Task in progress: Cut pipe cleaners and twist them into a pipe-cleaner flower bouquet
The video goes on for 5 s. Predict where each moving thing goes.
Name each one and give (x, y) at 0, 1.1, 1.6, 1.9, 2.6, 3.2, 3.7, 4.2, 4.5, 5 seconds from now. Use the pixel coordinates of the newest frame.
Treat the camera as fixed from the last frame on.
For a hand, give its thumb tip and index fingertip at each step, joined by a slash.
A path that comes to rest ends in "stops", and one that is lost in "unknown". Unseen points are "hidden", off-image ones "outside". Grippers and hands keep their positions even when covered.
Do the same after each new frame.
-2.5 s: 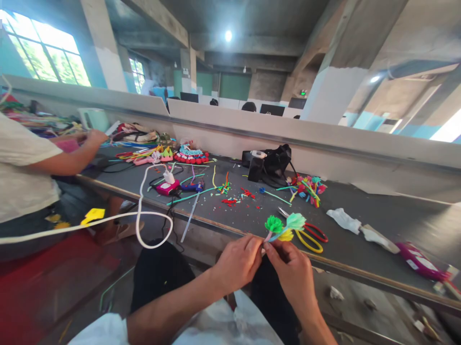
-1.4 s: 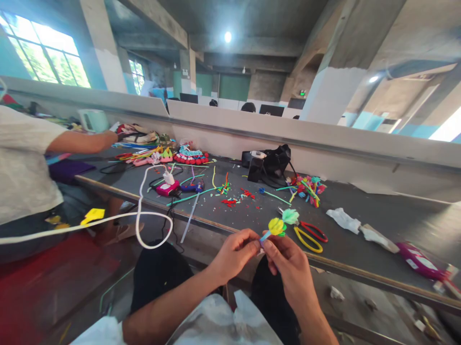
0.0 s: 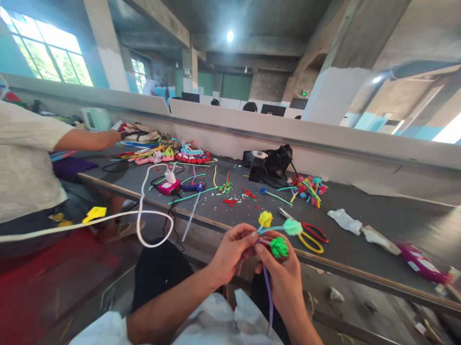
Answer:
pipe-cleaner flower bouquet with purple binding: (269, 236) (273, 261) (276, 254) (276, 247) (280, 245) (268, 239) (267, 238) (267, 239) (271, 248) (269, 252)
left hand: (261, 233)/(258, 237) (266, 256)/(259, 267) (259, 255)/(263, 256) (264, 253)/(260, 264) (266, 244)/(263, 254) (266, 245)/(269, 248) (261, 239)/(263, 246) (262, 245)/(258, 246) (254, 247)/(257, 252) (259, 248)/(259, 252)
right hand: (259, 246)/(266, 234) (271, 255)/(269, 256) (267, 255)/(265, 253) (264, 258)/(263, 253) (264, 252)/(262, 247) (263, 246)/(257, 239) unknown

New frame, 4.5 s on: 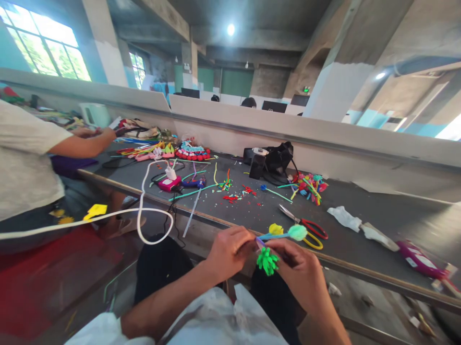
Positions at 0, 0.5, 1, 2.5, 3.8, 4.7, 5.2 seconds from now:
pipe-cleaner flower bouquet with purple binding: (271, 243) (269, 247) (270, 240) (278, 242) (277, 254) (278, 255) (274, 253)
left hand: (254, 242)/(257, 248) (259, 244)/(259, 248) (265, 243)/(260, 246) (262, 249)/(265, 250) (263, 256)/(270, 258) (265, 263)/(260, 263) (264, 261)/(264, 257)
right hand: (267, 253)/(261, 249) (271, 239)/(270, 243) (269, 249)/(266, 251) (269, 250)/(270, 242) (275, 259)/(269, 257) (265, 263)/(264, 261) (262, 261)/(262, 256)

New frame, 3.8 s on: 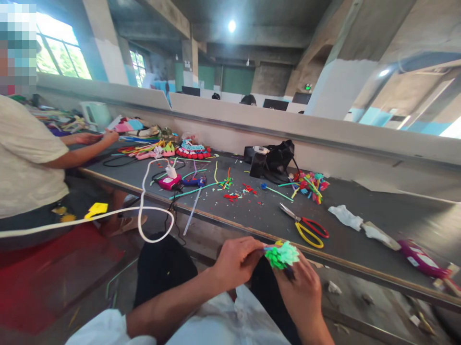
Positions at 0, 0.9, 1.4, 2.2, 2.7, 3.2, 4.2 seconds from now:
pipe-cleaner flower bouquet with purple binding: (277, 252) (279, 253) (274, 251) (273, 243) (279, 243) (280, 252) (276, 258)
left hand: (264, 254)/(271, 256) (266, 261)/(261, 260) (264, 259)/(265, 255) (269, 258)/(265, 257) (273, 252)/(268, 255) (272, 256)/(267, 260) (277, 269)/(267, 275)
right hand: (275, 257)/(269, 255) (266, 261)/(265, 259) (263, 259)/(263, 254) (269, 248)/(265, 245) (272, 250)/(271, 244) (272, 256)/(269, 261) (275, 266)/(270, 268)

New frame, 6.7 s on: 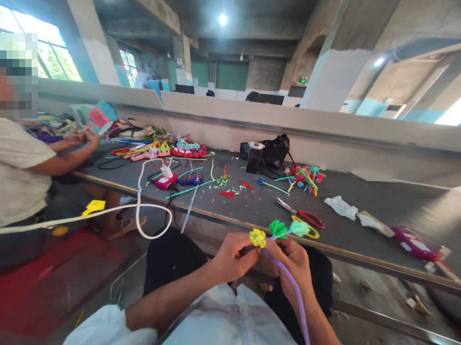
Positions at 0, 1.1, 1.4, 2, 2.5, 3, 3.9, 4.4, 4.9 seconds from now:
pipe-cleaner flower bouquet with purple binding: (272, 239) (269, 242) (269, 235) (279, 234) (280, 236) (278, 241) (284, 244) (285, 245) (279, 236)
left hand: (266, 251)/(257, 259) (261, 244)/(256, 259) (266, 249)/(262, 253) (262, 245)/(271, 246) (265, 244)/(267, 250) (263, 244)/(269, 240) (265, 248)/(272, 247) (268, 249)/(271, 249) (261, 245)/(267, 247)
right hand: (265, 240)/(269, 249) (264, 250)/(261, 251) (269, 243)/(266, 245) (269, 245)/(268, 248) (271, 246)/(273, 248) (273, 243)/(275, 252) (272, 246)/(267, 239) (283, 247)/(271, 239) (267, 248)/(268, 236)

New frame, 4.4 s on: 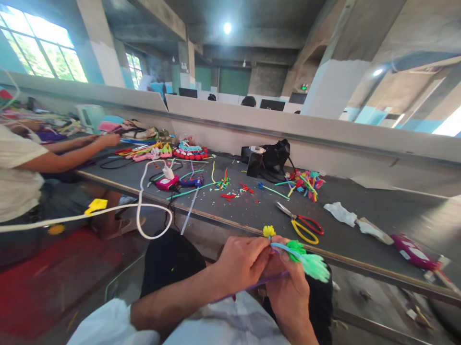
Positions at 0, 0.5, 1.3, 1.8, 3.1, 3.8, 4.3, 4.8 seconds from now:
pipe-cleaner flower bouquet with purple binding: (285, 248) (279, 240) (266, 253) (265, 249) (272, 246) (273, 244) (268, 244) (273, 251)
left hand: (268, 252)/(272, 252) (262, 249)/(267, 251) (257, 253)/(258, 260) (258, 251)/(262, 251) (263, 244)/(261, 257) (261, 248)/(257, 255) (264, 253)/(254, 263) (267, 256)/(261, 260)
right hand: (283, 251)/(271, 242) (267, 251)/(268, 239) (272, 250)/(263, 253) (265, 245)/(261, 249) (266, 250)/(266, 252) (262, 253)/(258, 257) (268, 256)/(262, 255) (265, 256)/(262, 264)

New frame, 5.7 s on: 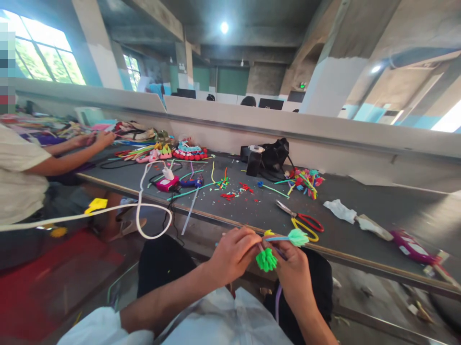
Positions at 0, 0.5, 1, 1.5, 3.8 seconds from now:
pipe-cleaner flower bouquet with purple binding: (272, 244) (269, 244) (286, 262) (297, 263) (240, 212)
left hand: (258, 249)/(264, 244) (265, 245)/(259, 252) (283, 271)/(276, 264) (279, 260)/(283, 269) (242, 220)/(246, 221)
right hand: (263, 242)/(260, 242) (265, 250)/(262, 249) (282, 263)/(278, 259) (286, 262)/(281, 258) unknown

